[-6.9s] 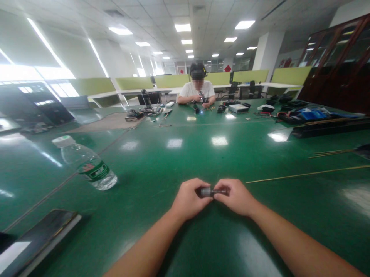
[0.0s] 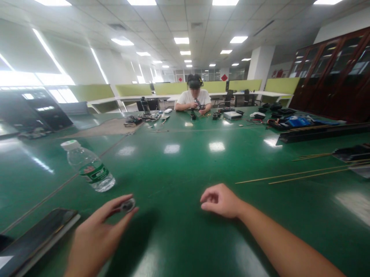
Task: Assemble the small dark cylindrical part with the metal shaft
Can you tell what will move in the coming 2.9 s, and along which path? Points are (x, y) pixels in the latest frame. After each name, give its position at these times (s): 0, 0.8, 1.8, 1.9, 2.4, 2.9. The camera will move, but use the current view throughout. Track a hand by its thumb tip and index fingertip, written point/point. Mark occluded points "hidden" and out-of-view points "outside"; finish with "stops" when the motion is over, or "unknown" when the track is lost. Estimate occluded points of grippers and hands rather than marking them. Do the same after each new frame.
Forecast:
right hand: (202, 208)/(202, 204) (208, 188)/(206, 186) (209, 198)/(203, 190) (209, 198)/(203, 190) (210, 195)/(204, 188) (209, 194)/(204, 185)

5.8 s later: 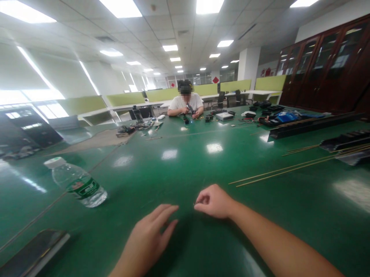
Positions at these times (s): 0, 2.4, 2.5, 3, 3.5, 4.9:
small dark cylindrical part with metal shaft: hidden (134, 213) (170, 200) (195, 198) stops
left hand: (179, 219)/(185, 206) (143, 218)/(138, 205) (172, 206)/(172, 195) (199, 202)/(197, 193) (203, 204)/(200, 195) (198, 201)/(195, 193)
right hand: (195, 207)/(196, 206) (195, 217)/(195, 212) (199, 208)/(196, 205) (205, 199)/(204, 199) (200, 186)/(201, 196) (205, 182)/(201, 189)

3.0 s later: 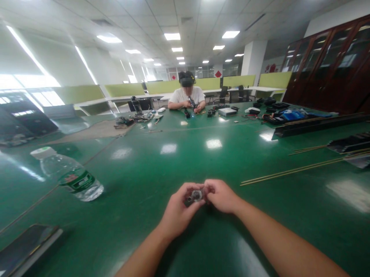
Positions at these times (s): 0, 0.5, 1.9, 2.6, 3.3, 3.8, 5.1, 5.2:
small dark cylindrical part with metal shaft: (197, 195) (198, 195) (196, 195) (193, 194) (193, 195) (193, 194) (188, 191) (188, 191)
left hand: (202, 201)/(200, 191) (207, 203)/(203, 193) (201, 200)/(198, 191) (199, 199)/(198, 191) (199, 199)/(200, 191) (198, 198)/(199, 190) (194, 196)/(194, 187) (194, 195)/(194, 187)
right hand: (207, 197)/(206, 196) (202, 183)/(203, 194) (209, 179)/(203, 186) (204, 196)/(200, 191) (203, 197)/(200, 196) (202, 197)/(201, 196) (204, 193)/(203, 191) (204, 192)/(203, 191)

